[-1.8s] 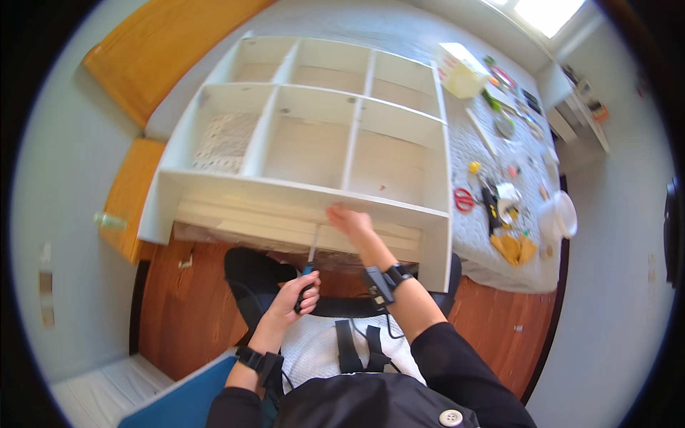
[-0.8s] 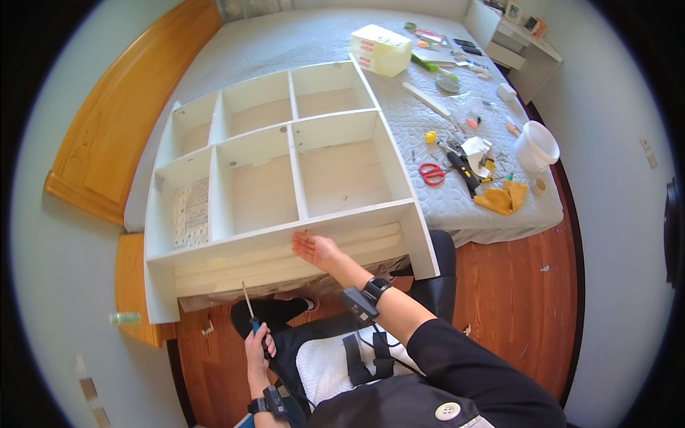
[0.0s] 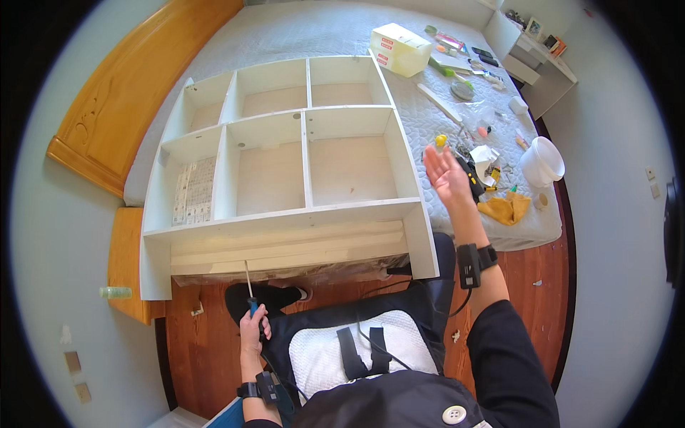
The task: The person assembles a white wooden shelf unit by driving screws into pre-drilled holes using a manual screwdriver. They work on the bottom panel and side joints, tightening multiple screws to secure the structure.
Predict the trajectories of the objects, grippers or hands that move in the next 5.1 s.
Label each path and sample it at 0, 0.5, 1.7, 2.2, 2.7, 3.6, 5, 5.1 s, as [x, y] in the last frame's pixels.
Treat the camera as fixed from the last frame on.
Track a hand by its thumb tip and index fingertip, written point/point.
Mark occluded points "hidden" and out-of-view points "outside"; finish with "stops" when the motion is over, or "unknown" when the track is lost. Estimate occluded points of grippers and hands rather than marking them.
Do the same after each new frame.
blue-handled screwdriver: [253, 302] [298, 274] [319, 268] stops
left hand: [262, 306]/[264, 313] [304, 278]/[306, 285] [319, 271]/[326, 280] [326, 277]/[324, 287] [323, 271]/[324, 279] [330, 281]/[323, 293] [332, 279]/[328, 286] [330, 277]/[326, 286]
right hand: [441, 152]/[430, 149] [309, 250]/[307, 252] [312, 246]/[313, 250] [310, 242]/[308, 249] [310, 243]/[308, 248] [316, 256]/[310, 265] stops

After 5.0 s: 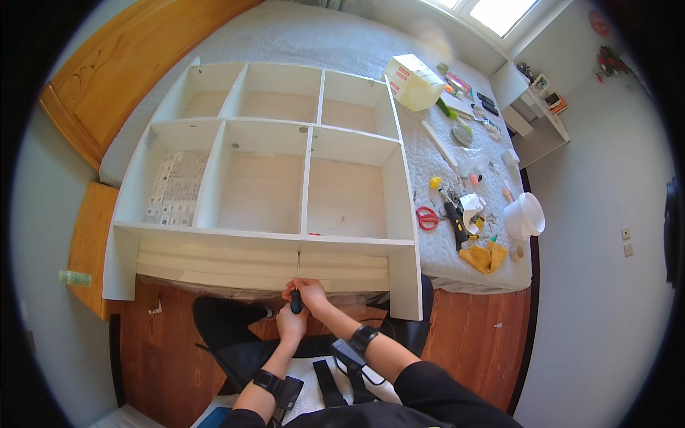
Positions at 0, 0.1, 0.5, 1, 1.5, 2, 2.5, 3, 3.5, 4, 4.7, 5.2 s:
blue-handled screwdriver: [295, 294] [295, 294] [293, 295] [298, 296] [293, 293] [296, 296] [298, 295] [294, 298] [293, 277] [287, 293] [300, 294] [299, 296]
left hand: [309, 307]/[304, 313] [308, 306]/[303, 314] [306, 304]/[304, 315] [308, 306]/[304, 316] [303, 307]/[295, 316] [309, 309]/[299, 321] [310, 309]/[299, 320] [303, 307]/[292, 320] [304, 296]/[305, 307] [296, 301]/[294, 312] [310, 307]/[305, 318] [311, 308]/[304, 318]
right hand: [294, 277]/[288, 286] [293, 277]/[286, 284] [292, 277]/[286, 284] [293, 278]/[285, 282] [289, 278]/[282, 282] [297, 280]/[289, 282] [299, 277]/[293, 279] [290, 285]/[286, 291] [285, 273]/[279, 274] [281, 273]/[276, 274] [298, 277]/[291, 278] [298, 277]/[289, 276]

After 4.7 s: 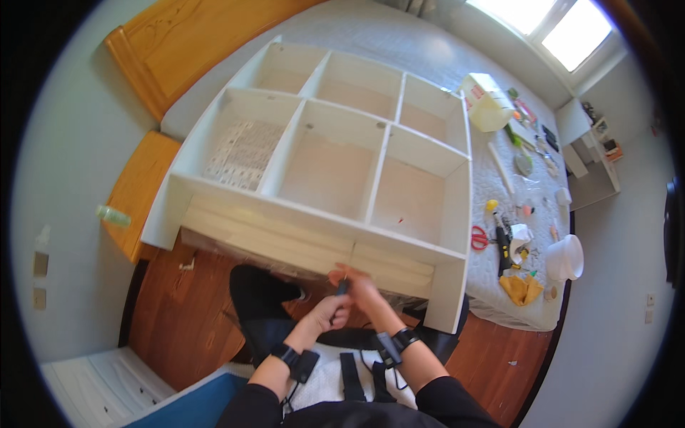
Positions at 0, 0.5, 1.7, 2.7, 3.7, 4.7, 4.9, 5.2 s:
left hand: [351, 297]/[342, 306] [352, 298]/[343, 307] [312, 285]/[302, 290] [340, 318]/[326, 298] [343, 299]/[340, 309] [347, 295]/[342, 304] [345, 296]/[331, 297] [344, 294]/[337, 304]
right hand: [345, 266]/[337, 265] [346, 265]/[337, 263] [344, 276]/[328, 285] [333, 274]/[326, 290] [335, 286]/[330, 291] [342, 281]/[333, 286] [340, 281]/[331, 285] [341, 279]/[332, 279]

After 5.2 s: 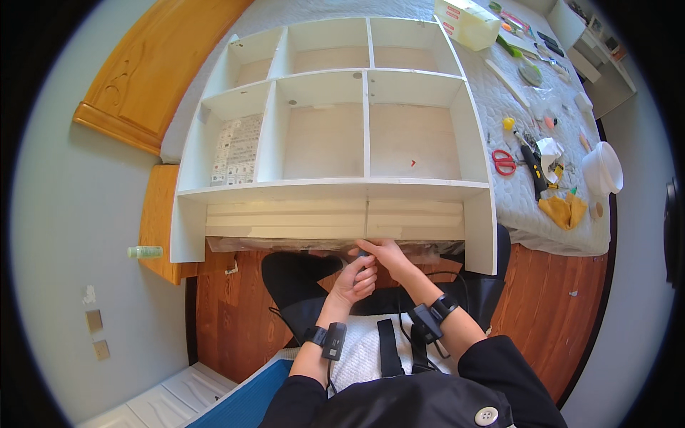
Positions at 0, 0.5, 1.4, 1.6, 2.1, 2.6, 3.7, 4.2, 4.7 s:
blue-handled screwdriver: [364, 251] [362, 252] [363, 246] [355, 253] [303, 256] [293, 258] [295, 259] [293, 259] [289, 256]
left hand: [371, 256]/[365, 268] [371, 260]/[363, 264] [371, 253]/[360, 263] [360, 264]/[361, 268] [298, 263]/[291, 257] [291, 256]/[283, 256] [291, 256]/[284, 259] [291, 257]/[283, 258] [287, 263]/[278, 260]
right hand: [364, 241]/[356, 243] [363, 245]/[358, 247] [362, 233]/[371, 239] [369, 222]/[374, 226] [316, 94]/[311, 101] [314, 104]/[310, 107] [308, 102]/[311, 103] [311, 104]/[309, 103] [320, 149]/[311, 144]

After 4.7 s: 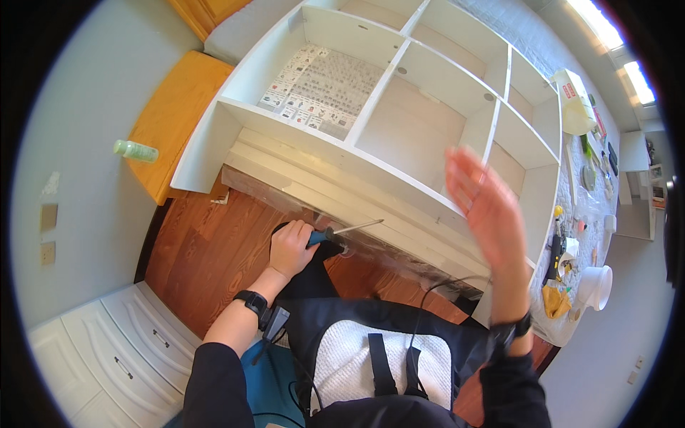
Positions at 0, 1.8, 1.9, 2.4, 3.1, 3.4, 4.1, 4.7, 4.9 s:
blue-handled screwdriver: [324, 234] [404, 259] [404, 259] [400, 256] [409, 263] stops
left hand: [316, 240]/[311, 234] [409, 268]/[400, 278] [408, 268]/[400, 278] [402, 264]/[393, 274] [402, 259]/[411, 276] [409, 284]/[399, 282] [410, 286]/[400, 291] [415, 287]/[408, 293] [411, 284]/[409, 291]
right hand: [478, 176]/[456, 154] [418, 235]/[410, 226] [418, 235]/[410, 226] [418, 232]/[406, 233] [419, 248]/[410, 258] [415, 245]/[405, 256] [412, 263]/[401, 257] [416, 266]/[404, 260] [413, 263]/[399, 264]

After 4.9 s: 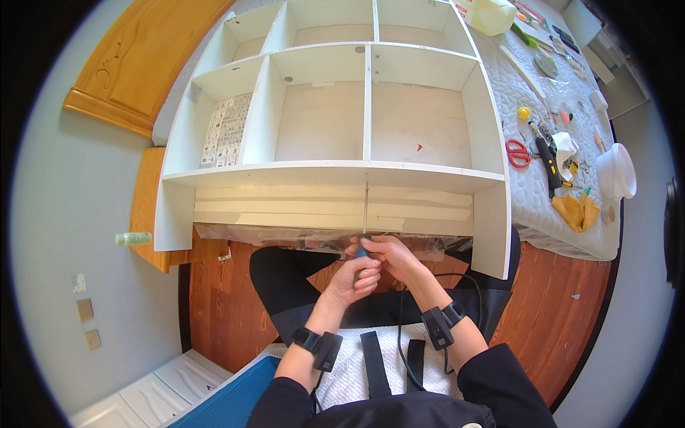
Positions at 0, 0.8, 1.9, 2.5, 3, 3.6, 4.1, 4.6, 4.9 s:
left hand: [375, 260]/[374, 267] [374, 257]/[367, 268] [375, 256]/[373, 264] [377, 254]/[375, 256] [373, 258]/[372, 266] [372, 261]/[377, 256] [372, 251]/[369, 262] [367, 246]/[371, 264] [361, 242]/[355, 254]
right hand: [364, 238]/[354, 245] [362, 241]/[358, 241] [361, 236]/[357, 240] [360, 237]/[360, 239] [355, 236]/[352, 237] [369, 188]/[359, 188] [367, 187]/[359, 188] [364, 186]/[364, 186] [371, 186]/[359, 189]

